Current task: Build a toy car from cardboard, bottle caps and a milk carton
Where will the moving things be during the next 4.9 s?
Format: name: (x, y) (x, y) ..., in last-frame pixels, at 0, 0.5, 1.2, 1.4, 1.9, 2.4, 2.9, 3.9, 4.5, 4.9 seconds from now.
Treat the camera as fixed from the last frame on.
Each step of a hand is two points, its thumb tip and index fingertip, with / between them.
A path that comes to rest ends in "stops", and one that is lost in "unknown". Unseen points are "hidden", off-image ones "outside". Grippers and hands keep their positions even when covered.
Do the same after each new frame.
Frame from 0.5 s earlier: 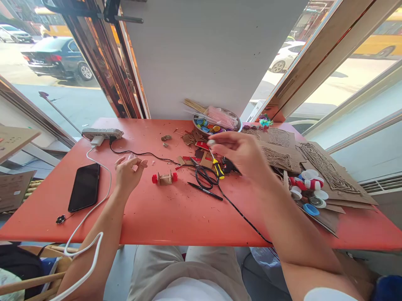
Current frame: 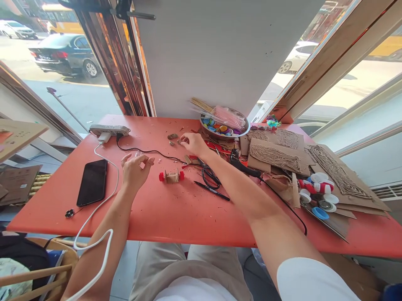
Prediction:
black scissors: (209, 174) (209, 174) (209, 174) (209, 174) (209, 174) (209, 174) (217, 177) (215, 170) (222, 174) (222, 174)
black pen: (212, 191) (212, 191) (212, 191) (212, 191) (212, 191) (206, 187) (209, 185) (215, 180) (231, 197) (231, 197)
left hand: (151, 157)/(150, 165) (147, 155)/(147, 164) (154, 146)/(150, 153) (157, 151)/(154, 158) (159, 152)/(158, 160) (159, 152)/(157, 160) (159, 152)/(157, 159) (156, 151)/(152, 160) (150, 150)/(149, 156) (152, 151)/(148, 157)
right hand: (181, 144)/(176, 142) (213, 160)/(209, 160) (229, 163)/(224, 164) (227, 165)/(222, 166) (210, 169)/(206, 170) (213, 192)/(215, 193) (221, 189)/(224, 190) (219, 184)/(220, 184) (231, 137)/(226, 132) (224, 146)/(223, 138)

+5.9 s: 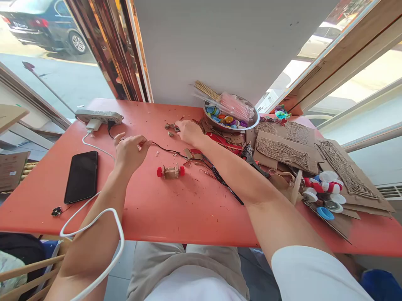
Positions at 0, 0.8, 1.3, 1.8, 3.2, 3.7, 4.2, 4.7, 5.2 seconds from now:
black hot glue gun: (252, 160) (252, 160) (252, 160) (252, 160) outside (242, 199) (221, 210) (223, 213) (223, 216)
small cardboard roll: (177, 128) (179, 159) (175, 155) (152, 138) (148, 145) (168, 181) (188, 193) (190, 202) (187, 203)
left hand: (152, 139)/(146, 147) (182, 160)/(179, 155) (175, 156)/(170, 150) (152, 134)/(144, 135) (146, 142)/(140, 140) (165, 181)/(169, 180) (188, 192)/(180, 183) (189, 200)/(181, 187) (184, 201)/(179, 188)
right hand: (176, 134)/(172, 131) (176, 163)/(179, 165) (194, 187)/(188, 187) (240, 174)/(238, 179) (376, 196)/(330, 184) (228, 201)/(232, 199) (207, 223)/(209, 224) (206, 223)/(211, 227) (206, 224)/(210, 228)

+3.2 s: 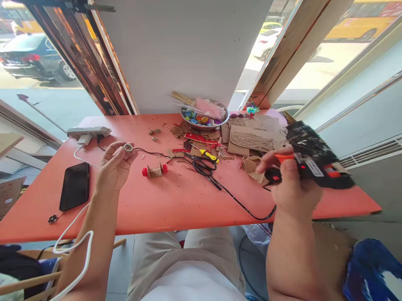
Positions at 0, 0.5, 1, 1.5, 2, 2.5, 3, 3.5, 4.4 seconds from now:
black hot glue gun: (311, 159) (214, 183) (197, 195) (197, 196) (197, 198) (197, 204) (207, 195) (208, 198) (209, 199)
small cardboard roll: (128, 148) (153, 179) (163, 182) (161, 185) (159, 187) (154, 188) (157, 179) (158, 174) (157, 171)
left hand: (127, 146)/(123, 146) (153, 181)/(156, 180) (166, 183)/(163, 178) (163, 186)/(161, 180) (160, 188)/(160, 182) (156, 191)/(155, 183) (153, 180)/(160, 178) (154, 176)/(160, 176) (151, 176)/(157, 169)
right hand: (284, 156)/(269, 157) (203, 187)/(209, 186) (182, 205)/(189, 209) (180, 204)/(190, 210) (180, 205)/(189, 211) (182, 212)/(191, 216) (195, 199)/(199, 203) (197, 204)/(200, 206) (198, 205)/(200, 207)

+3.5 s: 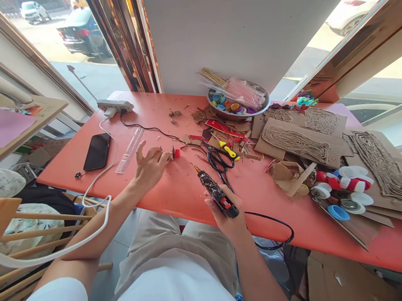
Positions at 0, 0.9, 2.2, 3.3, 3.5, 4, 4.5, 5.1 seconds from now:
black hot glue gun: (217, 194) (218, 195) (214, 194) (246, 177) (253, 180) stops
left hand: (165, 158)/(172, 159) (164, 158)/(171, 152) (168, 156)/(177, 145) (165, 157)/(169, 143) (164, 157)/(168, 145) (163, 156)/(169, 149) (161, 156)/(165, 150) (158, 158)/(166, 154)
right hand: (203, 196)/(206, 199) (204, 198)/(206, 200) (201, 196)/(204, 198) (238, 185)/(238, 172) (199, 178)/(194, 162) (182, 158)/(178, 153) (178, 160)/(176, 155) (183, 177)/(178, 166)

